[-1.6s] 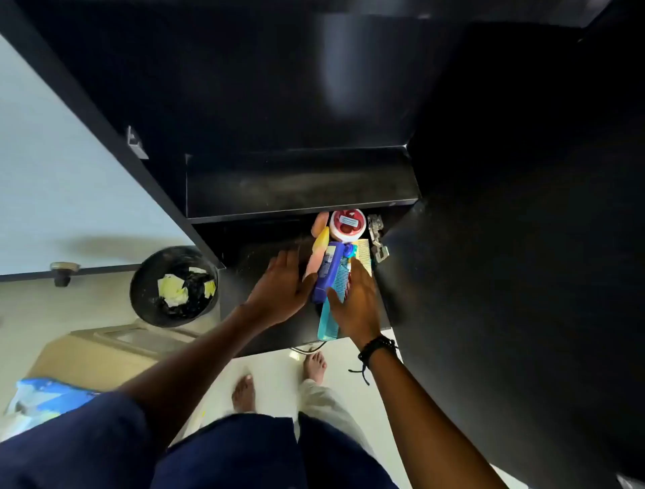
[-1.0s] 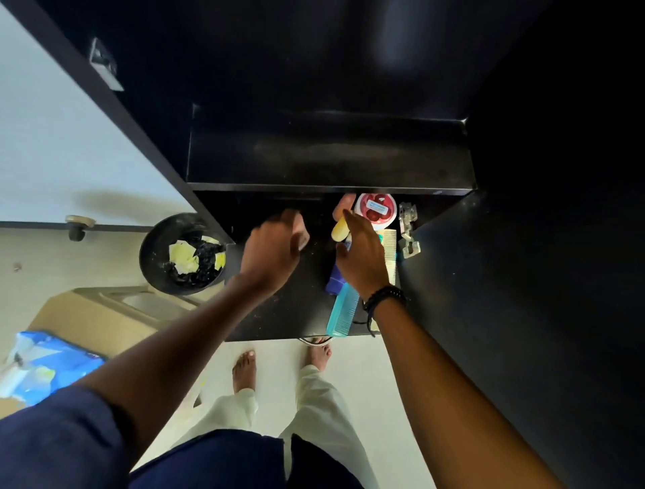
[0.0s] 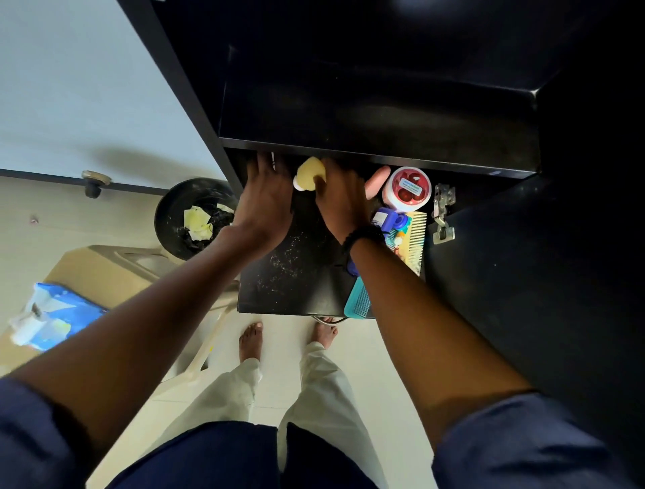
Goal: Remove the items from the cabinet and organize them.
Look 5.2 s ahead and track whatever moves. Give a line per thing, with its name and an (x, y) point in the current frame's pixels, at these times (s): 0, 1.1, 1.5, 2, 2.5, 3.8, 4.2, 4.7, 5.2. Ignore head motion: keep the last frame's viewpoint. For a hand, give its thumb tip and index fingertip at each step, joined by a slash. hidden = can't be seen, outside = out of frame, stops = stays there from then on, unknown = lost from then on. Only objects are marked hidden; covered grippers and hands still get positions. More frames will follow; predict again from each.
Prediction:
yellow bottle: (309, 173) (294, 165) stops
dark blue lotion bottle: (381, 224) (381, 224) (381, 255) (351, 248) (295, 267) (273, 174) (277, 189) (275, 223) (275, 223)
teal comb: (359, 294) (359, 294) (359, 294) (359, 294) (359, 294) (369, 262) (350, 271) (328, 269) (290, 273)
small green and orange tube: hidden (403, 232) (403, 232) (403, 232) (403, 232) (403, 232) (387, 236) (364, 233) (321, 236)
metal key ring: hidden hidden hidden hidden hidden hidden (353, 225) (340, 223) (290, 221)
left hand: (282, 198)/(277, 140) (270, 271)/(274, 218) (297, 293)/(306, 248) (290, 273)/(303, 234) (289, 263)/(291, 240) (283, 184)/(272, 168) (277, 211)/(274, 172) (284, 230)/(282, 194) (293, 262)/(294, 264)
right hand: (321, 178)/(322, 159) (336, 211)/(351, 186) (367, 246)/(388, 243) (337, 246)/(349, 246) (322, 260)/(334, 237) (359, 276)/(394, 255) (347, 283)/(364, 272) (323, 277)/(340, 269) (283, 288)/(300, 272)

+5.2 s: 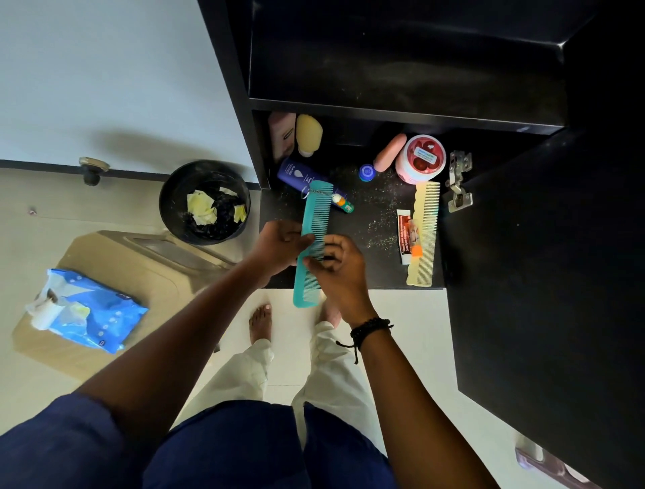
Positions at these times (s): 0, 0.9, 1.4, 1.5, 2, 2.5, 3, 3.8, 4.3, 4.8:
dark blue lotion bottle: (302, 178) (306, 176) (302, 151) (295, 142) stops
teal comb: (312, 243) (286, 230) (286, 229) (286, 229) (287, 229) (288, 231) (287, 210) (305, 264) stops
cream comb: (425, 233) (425, 233) (425, 233) (425, 233) (425, 233) (425, 233) (426, 218) (392, 236) (297, 225) (278, 237)
small green and orange tube: (343, 204) (305, 206) (305, 206) (305, 206) (305, 206) (297, 209) (304, 211) stops
orange-capped stick: (415, 240) (415, 240) (415, 240) (415, 240) (415, 240) (415, 240) (414, 239) (378, 241) (301, 233) (322, 228)
left hand: (312, 234)/(313, 236) (278, 230)/(275, 221) (277, 212)/(272, 201) (276, 207)/(271, 194) (280, 210)/(273, 192) (273, 227)/(276, 206) (307, 233)/(313, 209) (338, 244)/(339, 237) (295, 241)/(293, 241) (268, 252)/(270, 249)
right hand: (305, 259)/(320, 243) (329, 203)/(335, 184) (297, 158)/(311, 143) (290, 149)/(304, 134) (305, 178)/(316, 161) (304, 225)/(305, 210) (412, 250)/(441, 244) (373, 252)/(379, 252) (303, 240)/(303, 240) (318, 237)/(321, 246)

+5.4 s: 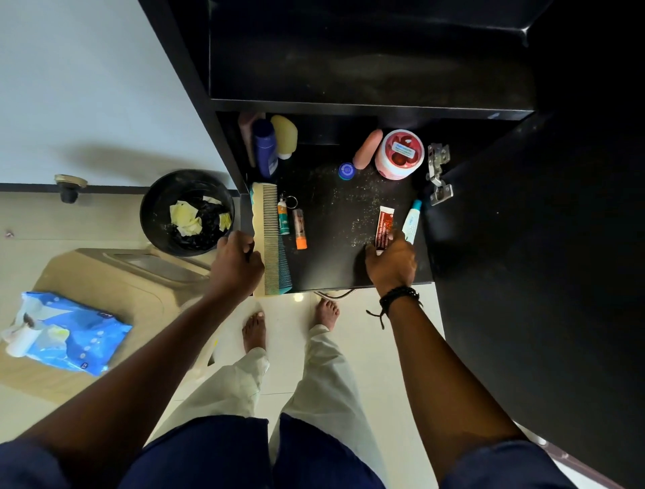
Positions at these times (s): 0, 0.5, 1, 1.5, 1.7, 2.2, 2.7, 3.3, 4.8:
red ointment tube: (384, 229) (335, 217) (281, 220) (262, 228) (275, 239) stops
white tube with teal cap: (411, 222) (411, 222) (411, 222) (409, 220) (374, 213) (273, 199) (274, 193) (270, 202) (270, 202)
salmon pink bottle: (368, 149) (368, 149) (368, 149) (368, 149) (368, 149) (368, 149) (368, 149) hidden (306, 150)
white jar with red lid: (401, 153) (401, 153) (401, 153) (401, 153) (401, 153) (401, 153) (401, 153) (390, 155) (313, 191)
left hand: (254, 250)/(252, 245) (323, 231)/(315, 234) (285, 223)/(285, 226) (263, 228)/(261, 229) (263, 228)/(260, 222) (249, 227)/(256, 217) (283, 214)/(286, 198) (378, 160)/(382, 138) (292, 153)/(299, 140)
right hand: (373, 244)/(395, 237) (330, 249)/(335, 241) (396, 232)/(417, 229) (402, 231)/(418, 235) (359, 227)/(366, 233) (269, 213)/(276, 215) (345, 181)/(360, 174) (379, 168)/(396, 159) (342, 179)/(334, 170)

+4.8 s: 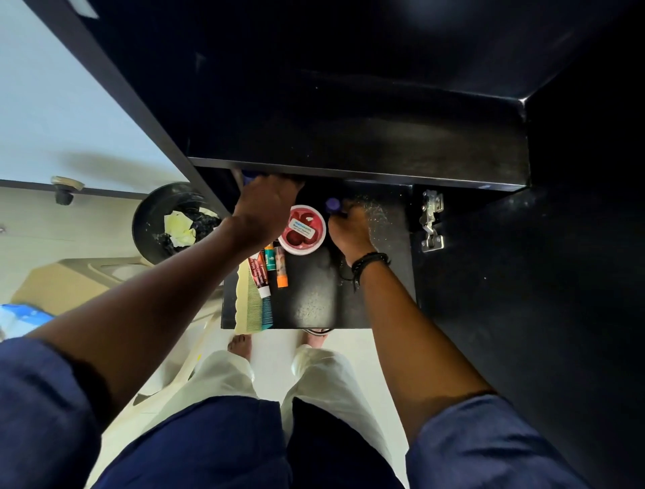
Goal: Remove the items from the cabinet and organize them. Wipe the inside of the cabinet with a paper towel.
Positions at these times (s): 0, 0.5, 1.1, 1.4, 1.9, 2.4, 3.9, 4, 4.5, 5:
salmon pink bottle: (298, 187) (289, 182) (286, 193) stops
pale yellow wipe: hidden hidden hidden hidden outside (21, 352) outside outside outside (166, 319)
left hand: (282, 192)/(291, 178) (276, 209)/(292, 190) (166, 284)/(171, 257) (44, 365)/(43, 339) (3, 398)/(4, 365) (25, 370)/(15, 348) outside outside outside (90, 337)/(91, 321)
right hand: (332, 219)/(325, 209) (324, 226)/(322, 220) (197, 273)/(209, 267) (79, 355)/(86, 316) (35, 382)/(34, 340) (55, 373)/(60, 331) (24, 393)/(37, 343) (2, 402)/(15, 350) outside (167, 329)/(176, 304)

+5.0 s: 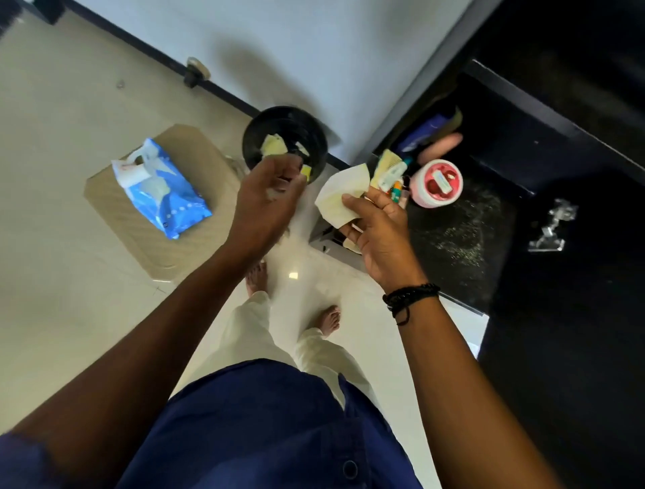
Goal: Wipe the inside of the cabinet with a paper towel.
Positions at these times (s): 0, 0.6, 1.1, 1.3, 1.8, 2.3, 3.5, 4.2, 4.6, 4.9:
pale yellow wipe: (342, 194) (433, 238) (472, 237) (476, 239) (473, 240) (477, 229) (483, 260) (498, 255) (477, 280) (456, 232)
left hand: (301, 174)/(301, 164) (426, 242)/(432, 222) (462, 240)/(468, 227) (470, 221)/(467, 216) (472, 229)/(473, 219) (509, 192)/(560, 149) (484, 166)/(569, 101) (480, 163)/(566, 101) stops
right hand: (344, 201)/(347, 187) (435, 240)/(442, 219) (476, 244)/(483, 225) (485, 246)/(488, 232) (486, 242)/(487, 221) (478, 244)/(476, 230) (463, 268)/(481, 254) (471, 255)/(489, 251) (447, 285)/(464, 275) (424, 250)/(440, 235)

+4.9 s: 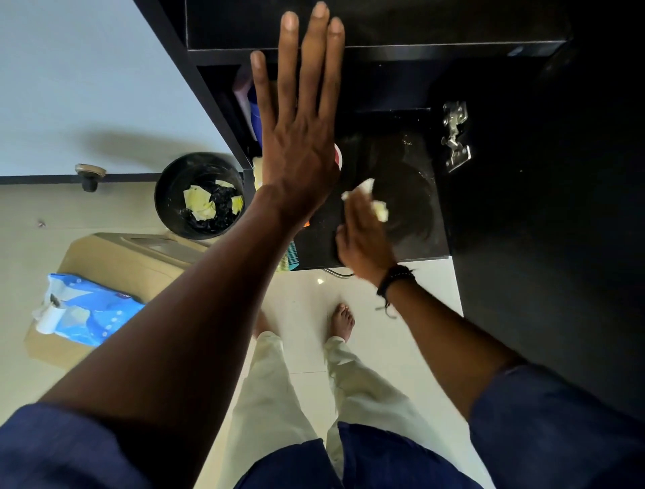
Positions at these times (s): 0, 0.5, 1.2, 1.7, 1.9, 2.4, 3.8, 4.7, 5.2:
pale yellow wipe: (365, 199) (357, 202) (386, 222) (375, 134) (414, 156) (384, 127) (354, 226) (428, 207) (413, 205)
right hand: (344, 234)/(354, 208) (344, 228)/(350, 201) (378, 252)/(382, 229) (363, 166)/(364, 145) (394, 182)/(405, 155) (383, 154)/(372, 129) (365, 268)/(352, 238) (407, 232)/(420, 205) (405, 235)/(404, 203)

